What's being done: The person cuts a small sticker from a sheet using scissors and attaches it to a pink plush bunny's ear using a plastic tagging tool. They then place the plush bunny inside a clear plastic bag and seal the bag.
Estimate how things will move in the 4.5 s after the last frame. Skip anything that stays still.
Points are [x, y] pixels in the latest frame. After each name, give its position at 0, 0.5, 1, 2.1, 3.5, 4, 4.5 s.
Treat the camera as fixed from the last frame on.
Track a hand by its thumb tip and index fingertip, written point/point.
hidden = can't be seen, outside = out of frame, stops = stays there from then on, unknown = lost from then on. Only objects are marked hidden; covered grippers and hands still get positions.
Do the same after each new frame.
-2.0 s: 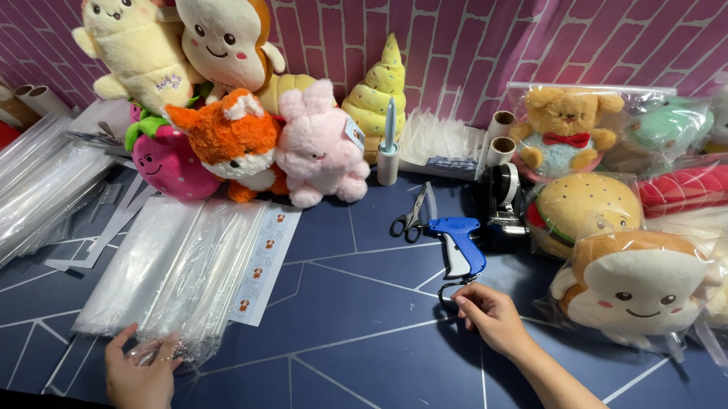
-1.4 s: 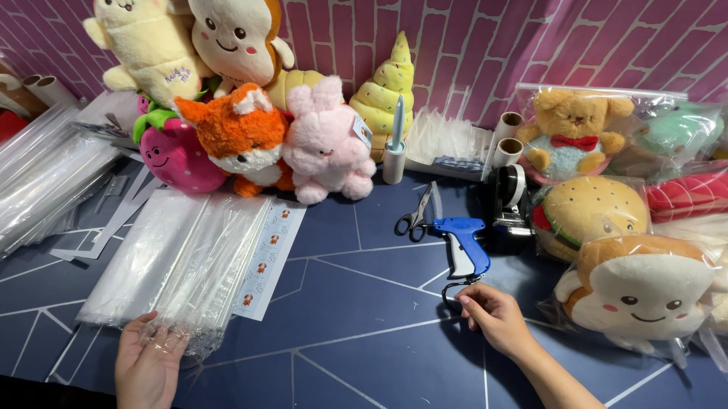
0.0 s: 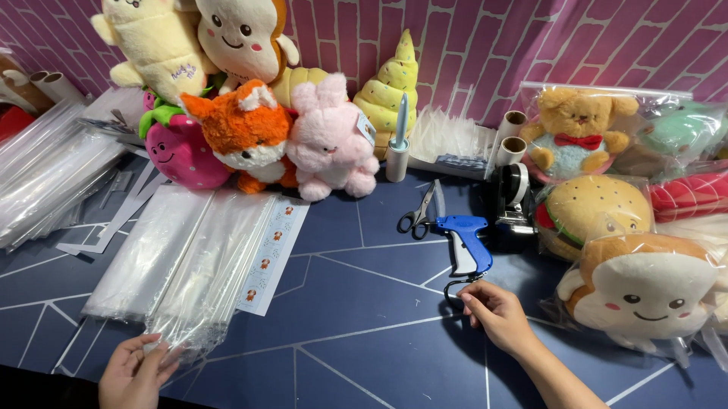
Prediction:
pack of clear plastic bags: [216, 269] [217, 269] [216, 268] [214, 271] [282, 282] [320, 265] [312, 262]
light blue sticker sheet: [273, 254] [273, 254] [273, 254] [273, 254] [296, 222] [298, 213] [298, 213]
left hand: [164, 343]/[162, 337] [183, 330]/[135, 320] [186, 337]/[149, 309] [175, 349]/[162, 325] [291, 346]/[293, 344] [287, 272]/[271, 243] [278, 271]/[270, 249]
right hand: [464, 296]/[459, 300] [464, 296]/[459, 300] [464, 295]/[459, 300] [463, 294]/[457, 299] [460, 299]/[457, 302] [447, 289]/[443, 292] [472, 295]/[484, 319]

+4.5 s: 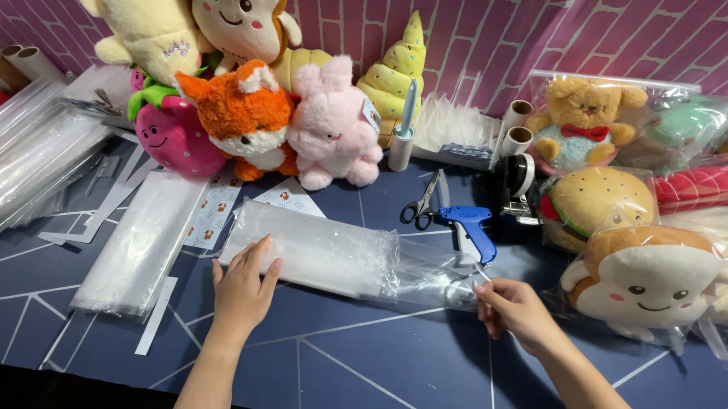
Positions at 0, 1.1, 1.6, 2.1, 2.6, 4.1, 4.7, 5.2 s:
pack of clear plastic bags: [313, 252] [293, 253] [219, 250] stops
clear plastic zip bag: [430, 278] [541, 291] [524, 281] [497, 266] [371, 268] [350, 286] [346, 291] [351, 302]
left hand: [278, 262]/[269, 239] [301, 295]/[305, 293] [152, 282]/[160, 272] [252, 269]/[251, 259] [328, 230]/[341, 221] [318, 229]/[305, 200] [323, 236]/[320, 234] [334, 245]/[331, 238]
right hand: [475, 286]/[486, 310] [619, 331]/[620, 363] [600, 321]/[584, 322] [565, 304]/[549, 293] [462, 325]/[462, 331] [385, 211]/[383, 212] [365, 216]/[364, 216] [357, 164]/[378, 148]

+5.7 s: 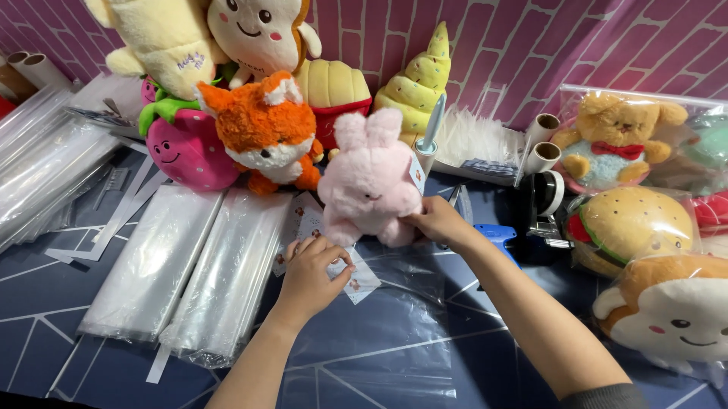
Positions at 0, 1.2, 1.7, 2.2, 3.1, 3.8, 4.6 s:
clear plastic zip bag: [370, 332] [394, 354] [400, 364] [404, 360] [421, 359] [415, 364] [420, 327]
pink plush bunny: [370, 187] [414, 211] [412, 233] [409, 232] [405, 241] stops
left hand: [350, 268]/[347, 267] [378, 292]/[361, 288] [360, 273]/[360, 278] [352, 260]/[354, 268] [365, 289]/[355, 296] [375, 326]/[367, 326] [357, 264]/[356, 271]
right hand: [403, 217]/[405, 219] [446, 258]/[441, 263] [450, 279]/[448, 289] [446, 258]/[439, 264] [475, 278]/[461, 272] [469, 309]/[473, 316] [469, 242]/[464, 249]

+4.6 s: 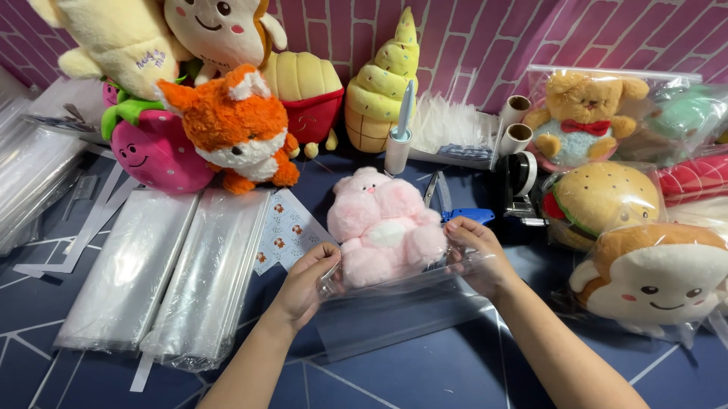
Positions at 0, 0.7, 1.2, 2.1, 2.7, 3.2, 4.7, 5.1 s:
clear plastic zip bag: [404, 312] [410, 311] [417, 324] [377, 332] [375, 334] [391, 316] [393, 289] [417, 301]
pink plush bunny: [383, 229] [387, 236] [389, 244] [380, 276] [379, 275] [385, 271] [378, 256] [403, 271]
left hand: [337, 256]/[337, 262] [341, 249]/[338, 258] [329, 249]/[330, 257] [327, 250]/[328, 249] [328, 251]/[328, 245] [328, 245]/[335, 249] [352, 264]/[336, 225] [329, 277]/[339, 237]
right hand: [447, 226]/[443, 233] [441, 236]/[441, 240] [446, 237]/[431, 237] [437, 235]/[429, 244] [421, 275]/[420, 285] [433, 246]/[427, 252] [425, 265]/[421, 250] [453, 252]/[441, 252]

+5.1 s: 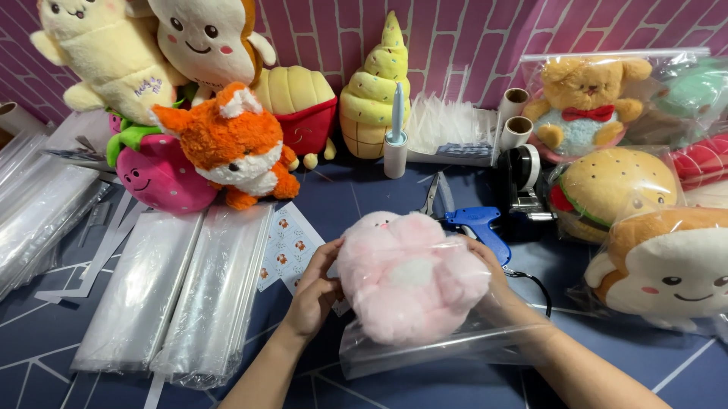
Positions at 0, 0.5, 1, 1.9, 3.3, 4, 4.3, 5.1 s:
clear plastic zip bag: [423, 307] [415, 330] [424, 326] [401, 343] [442, 312] [450, 218] [460, 208] [468, 244]
pink plush bunny: [407, 276] [389, 282] [399, 284] [395, 280] [440, 272] [439, 233] [460, 220] [453, 281]
left hand: [332, 287]/[341, 245] [341, 273]/[336, 234] [355, 287]/[348, 246] [351, 276]/[358, 281] [396, 249]/[394, 246] [352, 195]/[378, 187] [384, 180]/[402, 169] [360, 222]/[397, 199]
right hand: [457, 253]/[445, 254] [457, 255]/[450, 270] [452, 243]/[451, 252] [445, 266]/[450, 258] [500, 232]/[503, 221] [574, 189]/[578, 188] [589, 129]/[566, 133] [623, 169]/[613, 170]

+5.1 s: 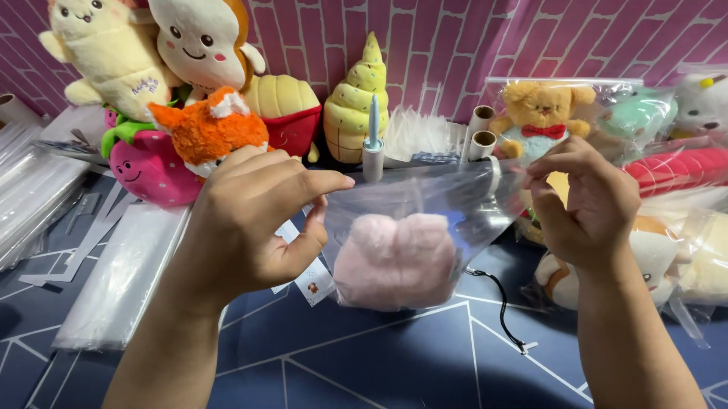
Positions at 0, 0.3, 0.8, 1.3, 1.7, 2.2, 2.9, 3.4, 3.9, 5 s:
clear plastic zip bag: [409, 231] [405, 230] [397, 238] [378, 207] [391, 213] [398, 216] [407, 227] [405, 229] [404, 214] [390, 225]
pink plush bunny: [396, 261] [394, 256] [391, 257] [377, 228] [384, 238] [393, 240] [399, 242] [400, 247] [393, 230] [383, 236]
left hand: [317, 206]/[345, 186] [323, 196]/[345, 187] [317, 207]/[337, 206] [327, 225]/[338, 221] [348, 243]/[336, 208] [363, 257]/[347, 202] [366, 213]/[365, 187] [330, 192]/[325, 178] [298, 179]/[300, 182] [290, 187]/[267, 173]
right hand: [542, 175]/[532, 175] [522, 182]/[511, 184] [497, 177]/[510, 154] [414, 237]/[419, 209] [421, 232]/[421, 212] [445, 228]/[454, 176] [459, 193]/[478, 170] [514, 173]/[506, 173] [529, 167]/[523, 171] [522, 188]/[543, 179]

